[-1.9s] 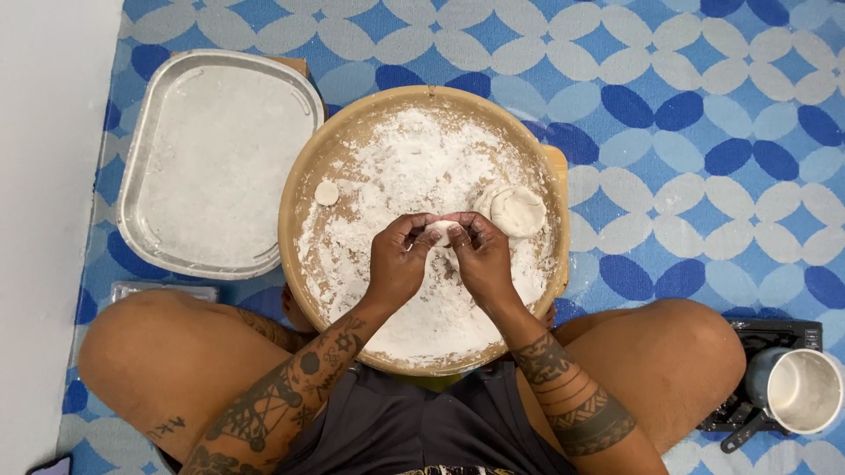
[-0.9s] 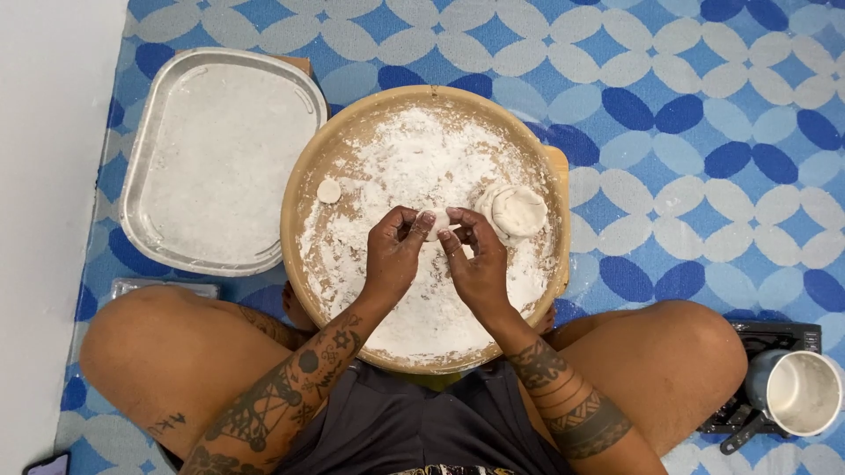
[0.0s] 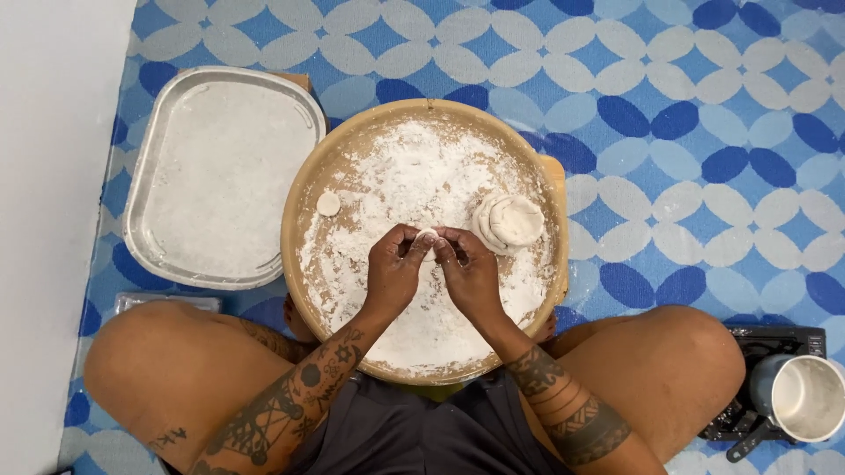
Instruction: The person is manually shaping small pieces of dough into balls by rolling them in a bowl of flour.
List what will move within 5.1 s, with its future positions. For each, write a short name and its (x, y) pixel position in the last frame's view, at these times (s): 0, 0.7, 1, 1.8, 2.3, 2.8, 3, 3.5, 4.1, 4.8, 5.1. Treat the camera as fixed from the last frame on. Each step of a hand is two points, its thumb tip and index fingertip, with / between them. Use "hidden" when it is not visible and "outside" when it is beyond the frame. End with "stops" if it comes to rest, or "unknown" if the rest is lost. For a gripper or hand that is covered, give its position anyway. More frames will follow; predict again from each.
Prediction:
flat round dough disc: (426, 235) (444, 242) (444, 229) (441, 237) (437, 236) (439, 243) (436, 238) stops
left hand: (430, 234)/(427, 246) (437, 236)/(437, 241) (438, 240)/(433, 233) (439, 238)/(433, 224) (427, 228)/(429, 225) (435, 239)/(438, 239) (434, 237)/(440, 235) (433, 228)/(435, 228) (431, 231)/(432, 229) (445, 243)/(439, 233) (445, 245)/(436, 229)
right hand: (439, 240)/(436, 232) (440, 247)/(439, 237) (448, 233)/(450, 221) (450, 231)/(449, 225) (442, 240)/(453, 217) (441, 239)/(439, 231) (443, 243)/(450, 212) (450, 238)/(448, 220) (439, 247)/(447, 221) (447, 238)/(454, 218) (446, 237)/(448, 223)

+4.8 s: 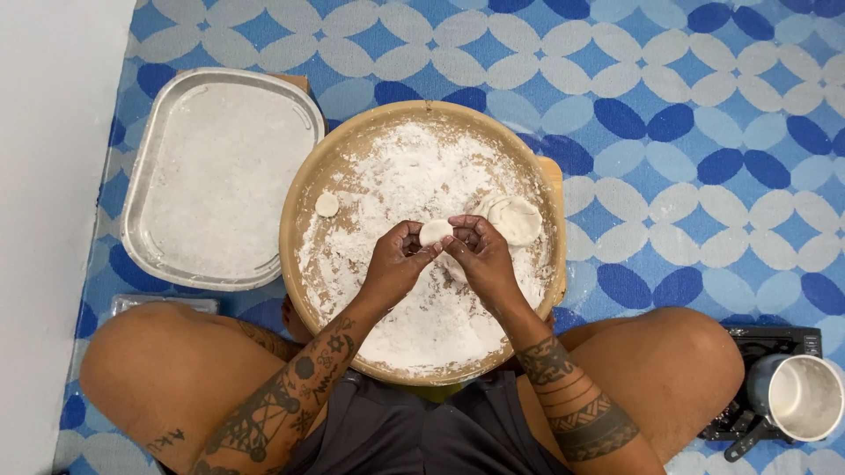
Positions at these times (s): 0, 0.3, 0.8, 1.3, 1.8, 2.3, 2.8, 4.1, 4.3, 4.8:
flat round dough disc: (436, 234) (435, 233) (439, 236) (355, 195) (338, 186) stops
irregular dough lump: (452, 267) (452, 267) (452, 267) (452, 267) (451, 261) (433, 248) (435, 247) (454, 249) (465, 244) (449, 260)
small dough piece: hidden hidden hidden hidden hidden hidden hidden hidden (438, 248) (408, 224)
left hand: (443, 242)/(437, 233) (444, 245)/(434, 229) (430, 237)/(431, 236) (360, 195)/(356, 188) (332, 191)/(326, 185) (418, 249)/(416, 218) (431, 253)/(432, 230) (434, 260)/(443, 239) (441, 259)/(442, 240) (398, 220)/(419, 212)
right hand: (445, 238)/(452, 218) (444, 237)/(446, 223) (435, 247)/(436, 239) (437, 266)/(441, 245) (460, 280)/(463, 255) (432, 263)/(431, 242) (434, 251)/(430, 248) (437, 246)/(437, 250) (444, 238)/(442, 243) (442, 274)/(447, 252)

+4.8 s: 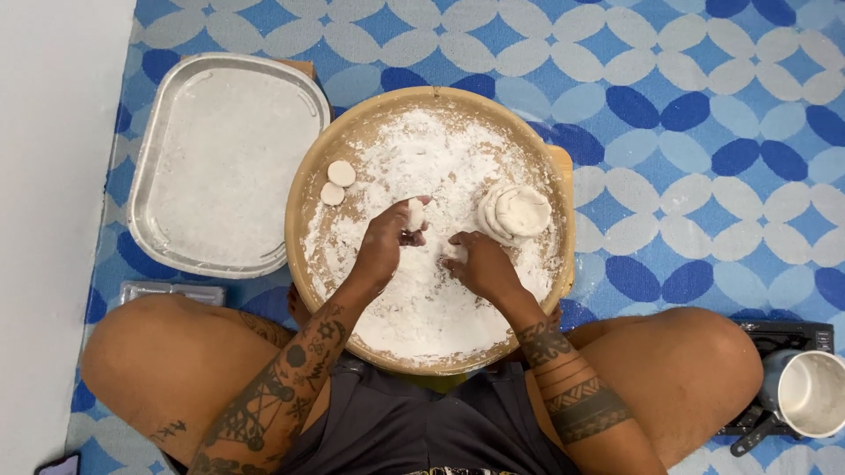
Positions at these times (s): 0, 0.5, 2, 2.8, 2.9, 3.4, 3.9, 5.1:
irregular dough lump: (456, 252) (451, 262) (454, 239) (454, 235) (454, 237) (462, 256) hidden (456, 262)
small dough piece: (415, 215) (437, 227) (400, 225) (422, 243) (424, 245) (410, 221) (424, 237) (441, 228)
left hand: (404, 211)/(425, 203) (434, 233)/(437, 213) (420, 224)/(425, 214) (437, 245)/(437, 239) (432, 246)/(437, 240) (412, 224)/(421, 217) (421, 256)/(437, 228) (447, 240)/(438, 205)
right hand: (448, 266)/(453, 244) (440, 235)/(443, 220) (462, 238)/(457, 228) (439, 241)/(439, 236) (442, 243)/(444, 239) (459, 268)/(462, 249) (440, 235)/(437, 221) (460, 216)/(459, 218)

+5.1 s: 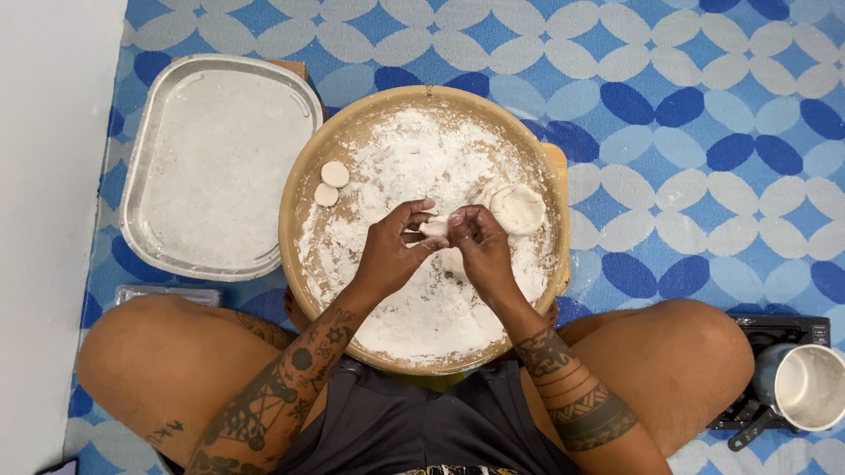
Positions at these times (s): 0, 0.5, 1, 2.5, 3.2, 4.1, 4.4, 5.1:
small dough piece: (436, 227) (439, 238) (445, 229) (440, 222) (438, 196) (451, 203) stops
left hand: (442, 239)/(432, 204) (439, 241)/(427, 226) (450, 249)/(439, 219) (438, 236)/(428, 215) (431, 196)/(425, 186) (448, 216)/(442, 204) (451, 221)/(453, 209) (445, 227)/(445, 192)
right hand: (454, 215)/(454, 217) (457, 225)/(445, 230) (457, 222)/(453, 231) (450, 223)/(451, 209) (445, 204)/(452, 196) (461, 203)/(465, 190) (459, 212)/(461, 196) (452, 207)/(454, 198)

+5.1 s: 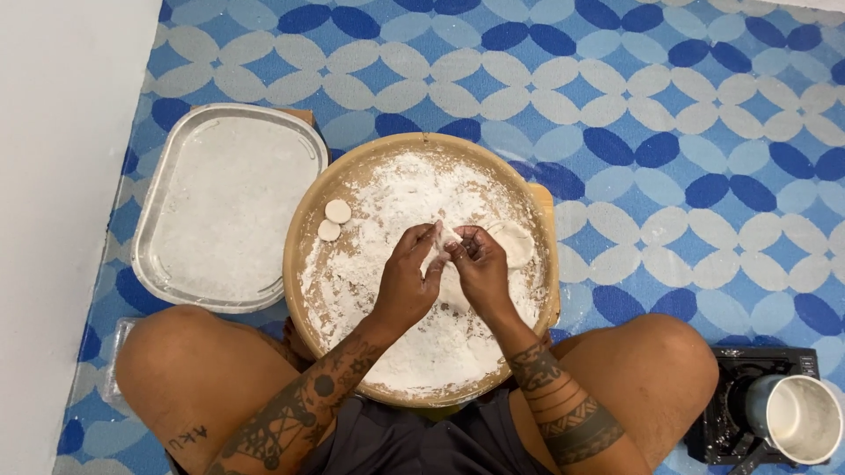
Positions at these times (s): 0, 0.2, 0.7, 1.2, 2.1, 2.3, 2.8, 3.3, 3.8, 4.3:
left hand: (441, 259)/(441, 227) (442, 260)/(437, 240) (437, 263)/(436, 249) (444, 251)/(440, 224) (447, 270)/(442, 230) (439, 265)/(439, 240) (442, 262)/(432, 229) stops
right hand: (448, 240)/(450, 232) (443, 249)/(446, 241) (444, 251)/(439, 243) (457, 238)/(450, 236) (452, 250)/(461, 234) (448, 256)/(454, 236) (443, 252)/(442, 226) (444, 251)/(449, 244) (446, 252)/(457, 234) (446, 250)/(441, 249)

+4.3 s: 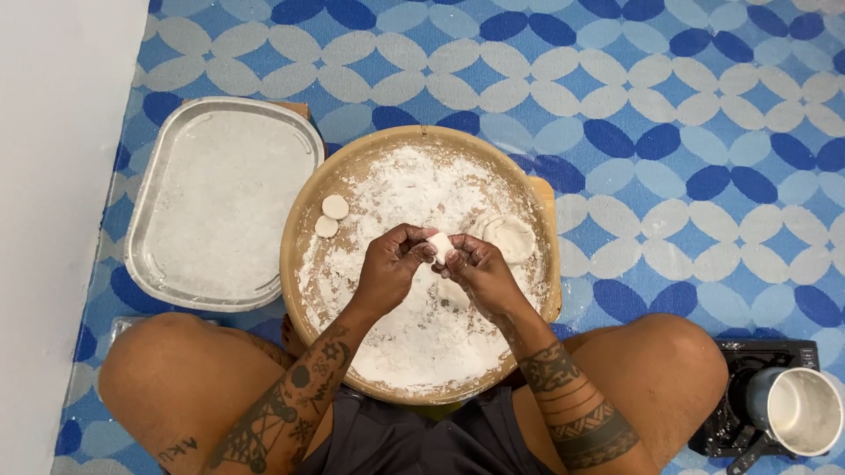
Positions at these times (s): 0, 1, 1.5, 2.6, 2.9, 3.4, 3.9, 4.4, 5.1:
left hand: (431, 247)/(434, 231) (439, 255)/(439, 219) (435, 252)/(436, 223) (442, 253)/(440, 228) (441, 254)/(442, 241) (450, 257)/(441, 234) (428, 241)/(423, 230) (437, 248)/(430, 240) (429, 241)/(428, 233)
right hand: (445, 247)/(440, 246) (447, 249)/(445, 240) (436, 259)/(457, 218) (449, 247)/(452, 233) (444, 250)/(444, 245) (454, 237)/(448, 232) (471, 236)/(449, 226) (451, 243)/(455, 225) (454, 237)/(451, 217)

